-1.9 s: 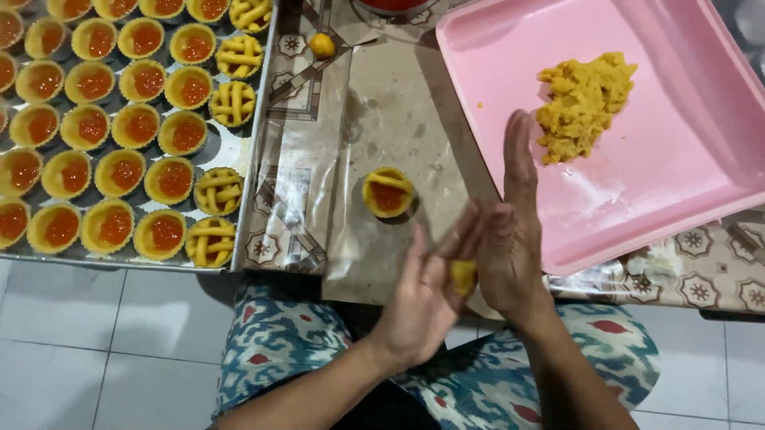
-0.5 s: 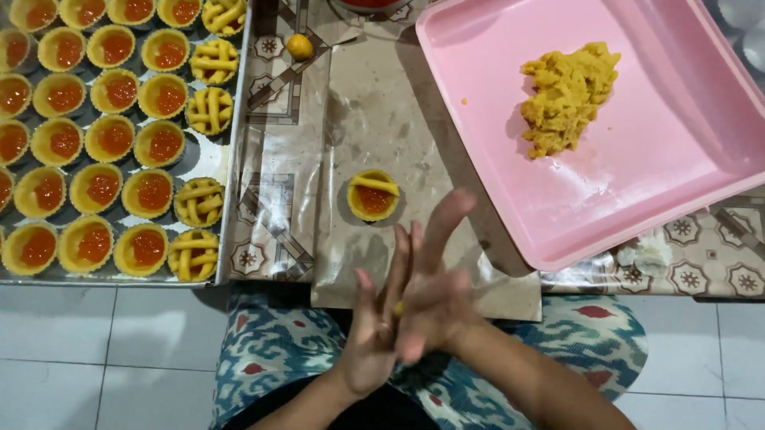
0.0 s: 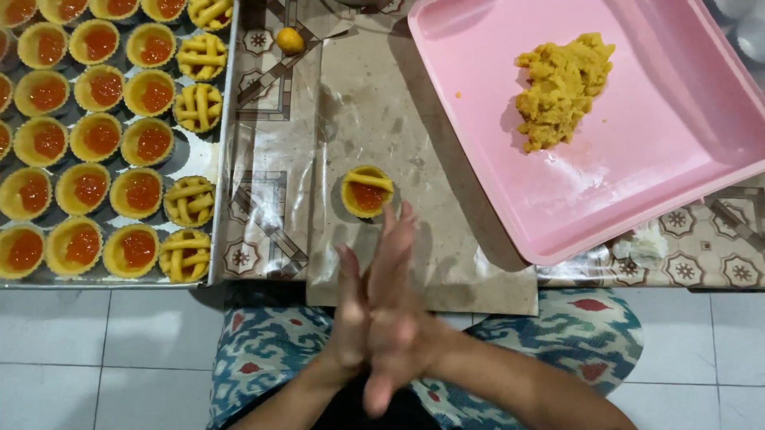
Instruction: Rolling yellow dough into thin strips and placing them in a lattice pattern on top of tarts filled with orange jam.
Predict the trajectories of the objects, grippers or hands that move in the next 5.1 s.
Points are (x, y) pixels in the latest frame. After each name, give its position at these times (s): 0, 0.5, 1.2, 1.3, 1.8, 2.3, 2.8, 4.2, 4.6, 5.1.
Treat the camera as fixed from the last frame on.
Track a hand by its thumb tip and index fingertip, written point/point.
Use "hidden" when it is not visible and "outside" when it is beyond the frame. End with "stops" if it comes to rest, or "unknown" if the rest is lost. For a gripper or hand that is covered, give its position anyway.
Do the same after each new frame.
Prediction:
yellow dough strip: hidden hidden (405, 289) (418, 282) (410, 262) hidden hidden hidden hidden (382, 271)
left hand: (381, 285)/(363, 231) (359, 275)/(389, 225) (358, 263)/(416, 221) (372, 266)/(426, 223) (362, 235)/(429, 212) (368, 241)/(410, 202) (363, 243)/(406, 242) (374, 264)/(384, 201) (362, 247)/(418, 203) (354, 218)/(426, 207)
right hand: (396, 357)/(401, 266) (390, 386)/(416, 243) (419, 311)/(446, 219) (438, 288)/(476, 206) (426, 288)/(456, 199) (404, 276)/(418, 195) (407, 256)/(433, 169) (370, 342)/(398, 238) (383, 279)/(399, 205) (375, 299)/(413, 207)

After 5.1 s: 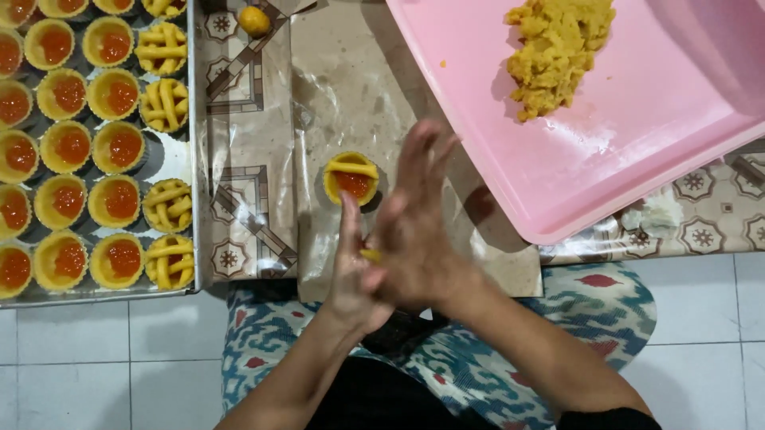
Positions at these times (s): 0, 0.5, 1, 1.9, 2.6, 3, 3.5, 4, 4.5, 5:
yellow dough strip: (372, 254) (367, 248) (402, 253) hidden (378, 250) (385, 252) (395, 255) (406, 259) (392, 231) (389, 231)
left hand: (342, 196)/(423, 175) (340, 193)/(420, 169) (358, 186)/(445, 198) (332, 196)/(401, 166) (351, 190)/(410, 197) (347, 215)/(396, 167) (339, 201)/(417, 172) (362, 191)/(445, 197) (349, 196)/(408, 214) (354, 205)/(393, 182)
right hand: (362, 290)/(390, 189) (350, 294)/(346, 230) (453, 215)/(440, 96) (303, 341)/(275, 279) (365, 232)/(373, 137) (319, 328)/(295, 260) (306, 351)/(282, 295) (414, 198)/(429, 94) (383, 207)/(396, 118) (357, 231)/(362, 149)

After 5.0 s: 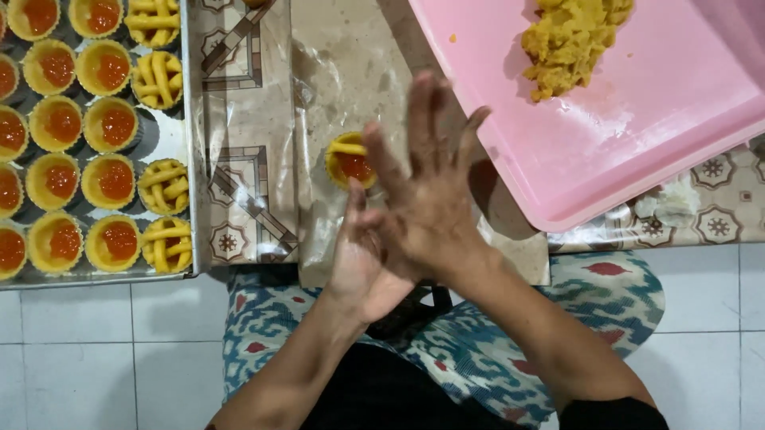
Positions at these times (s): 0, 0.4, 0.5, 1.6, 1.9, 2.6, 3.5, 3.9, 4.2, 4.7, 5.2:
yellow dough strip: (395, 222) (392, 222) (383, 219) (407, 163) (392, 172) (390, 188) (390, 197) stops
jam-filled tart: (350, 160) (350, 160) (350, 160) (353, 164) (370, 199) stops
left hand: (358, 193)/(399, 169) (317, 165)/(402, 144) (305, 164)/(389, 135) (283, 117)/(336, 108) (334, 152)/(339, 124) (366, 184)/(368, 176) (366, 186)/(367, 181) (370, 186)/(366, 180) (367, 182)/(362, 175) (365, 178)/(367, 188) (362, 181)/(364, 189)
right hand: (362, 222)/(369, 134) (404, 180)/(410, 162) (394, 202)/(405, 182) (420, 187)/(421, 177) (400, 193)/(401, 182) (393, 199)/(400, 182) (393, 205)/(393, 192) (394, 203)/(397, 188) (394, 203)/(398, 188) (395, 205)/(400, 186) (397, 204)/(402, 183)

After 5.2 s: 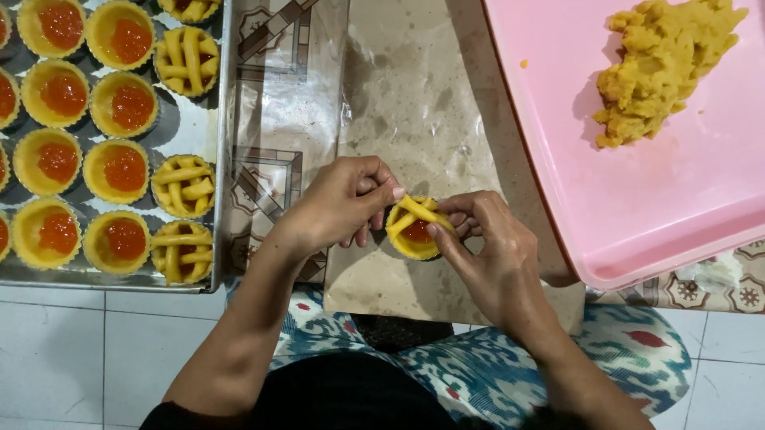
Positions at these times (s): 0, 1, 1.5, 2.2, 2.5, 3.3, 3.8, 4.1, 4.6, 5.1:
jam-filled tart: (417, 229) (412, 226) (425, 214) stops
left hand: (393, 192)/(393, 199) (416, 210)/(383, 210) (379, 199)/(380, 211) (377, 202)/(377, 216) (377, 205)/(379, 215) (365, 194)/(375, 205) (458, 187)/(459, 164) (471, 210)/(491, 167) (541, 200)/(557, 168) (639, 261)/(671, 243)
right hand: (434, 226)/(444, 205) (432, 237)/(451, 195) (450, 229)/(460, 196) (451, 235)/(456, 196) (450, 233)/(459, 193) (458, 222)/(462, 194) (491, 177)/(478, 155) (497, 197)/(493, 168) (640, 90)/(726, 75) (683, 97)/(700, 77)

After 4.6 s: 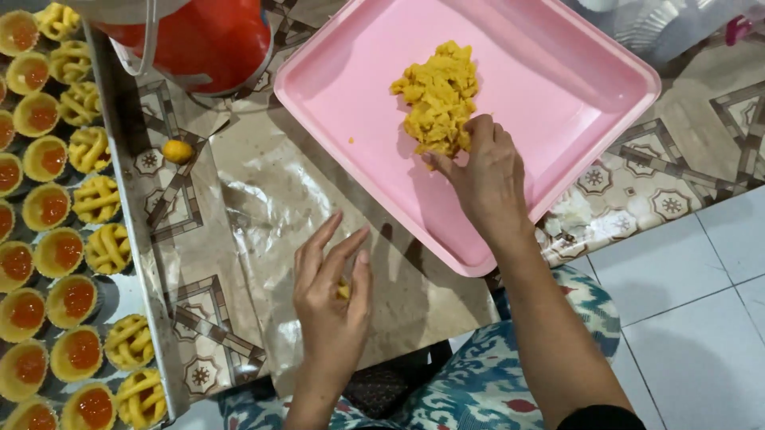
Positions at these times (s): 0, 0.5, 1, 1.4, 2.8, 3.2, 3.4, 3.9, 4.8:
yellow dough strip: hidden (464, 144) (421, 186) (420, 320) (402, 317) (392, 328) (363, 363) (353, 364) (347, 350)
left hand: (367, 257)/(370, 232) (444, 269)/(456, 248) (363, 253)/(374, 212) (400, 277)/(425, 232) (347, 301)/(387, 227) (338, 308)/(378, 229) (317, 292)/(360, 216) (315, 287)/(359, 219) (306, 285)/(362, 218)
right hand: (431, 156)/(471, 128) (461, 148)/(461, 135) (433, 194)/(414, 179) (401, 235)/(398, 187) (456, 307)/(468, 217) (445, 316)/(452, 223) (452, 333)/(456, 248) outside/(379, 312) (386, 428)/(375, 313)

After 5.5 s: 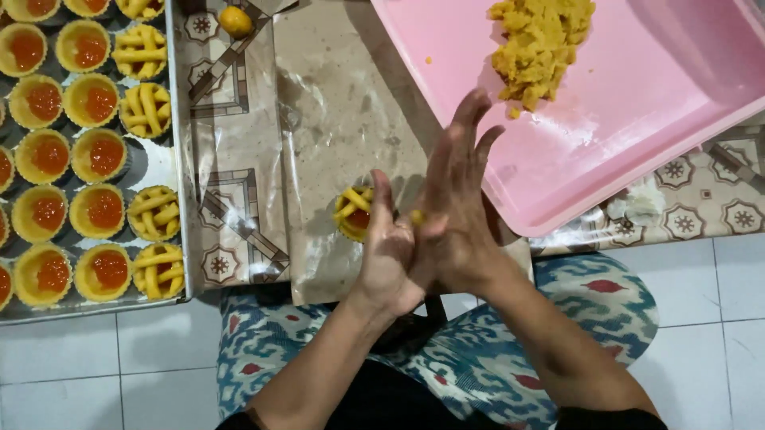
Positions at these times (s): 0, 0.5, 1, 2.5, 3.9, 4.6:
yellow dough strip: (417, 217) (403, 280) (437, 269) hidden hidden hidden
left hand: (416, 218)/(408, 159) (364, 185)/(452, 143) (390, 196)/(471, 150) (395, 252)/(405, 168) (389, 182)/(475, 176) (361, 230)/(376, 162)
right hand: (427, 218)/(453, 132) (405, 349)/(432, 243) (447, 303)/(498, 158) (394, 319)/(420, 203) (359, 309)/(345, 237) (361, 297)/(354, 223)

